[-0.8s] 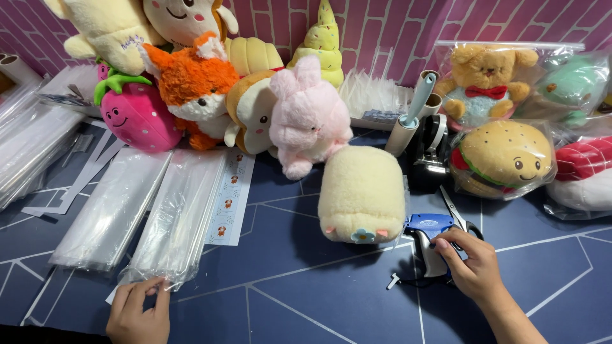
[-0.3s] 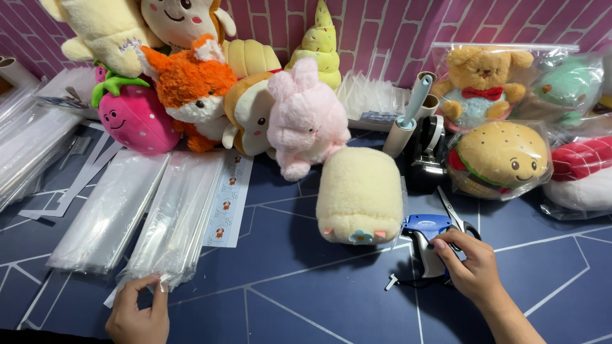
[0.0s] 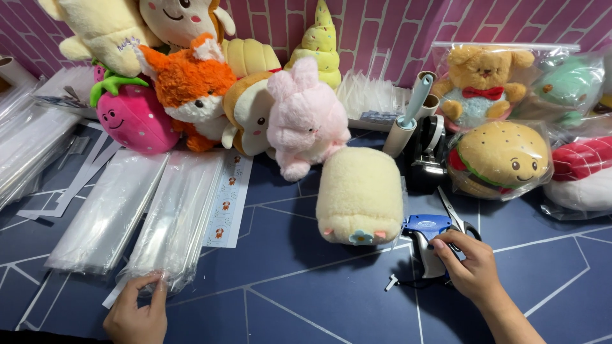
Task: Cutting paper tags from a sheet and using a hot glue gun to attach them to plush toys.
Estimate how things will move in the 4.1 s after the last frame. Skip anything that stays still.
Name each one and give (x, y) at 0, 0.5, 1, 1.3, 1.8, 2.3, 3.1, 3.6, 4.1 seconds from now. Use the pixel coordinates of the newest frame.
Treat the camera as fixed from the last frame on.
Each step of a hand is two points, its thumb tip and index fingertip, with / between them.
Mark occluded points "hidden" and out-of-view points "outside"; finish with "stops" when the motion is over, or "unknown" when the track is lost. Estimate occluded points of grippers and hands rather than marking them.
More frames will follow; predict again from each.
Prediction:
left hand: (161, 276)/(156, 277) (164, 283)/(161, 277) (159, 286)/(154, 285) (165, 289)/(159, 289) (167, 294)/(153, 283) (155, 311)/(152, 311) (166, 292)/(153, 309) (168, 290)/(157, 283) (147, 305)/(142, 314)

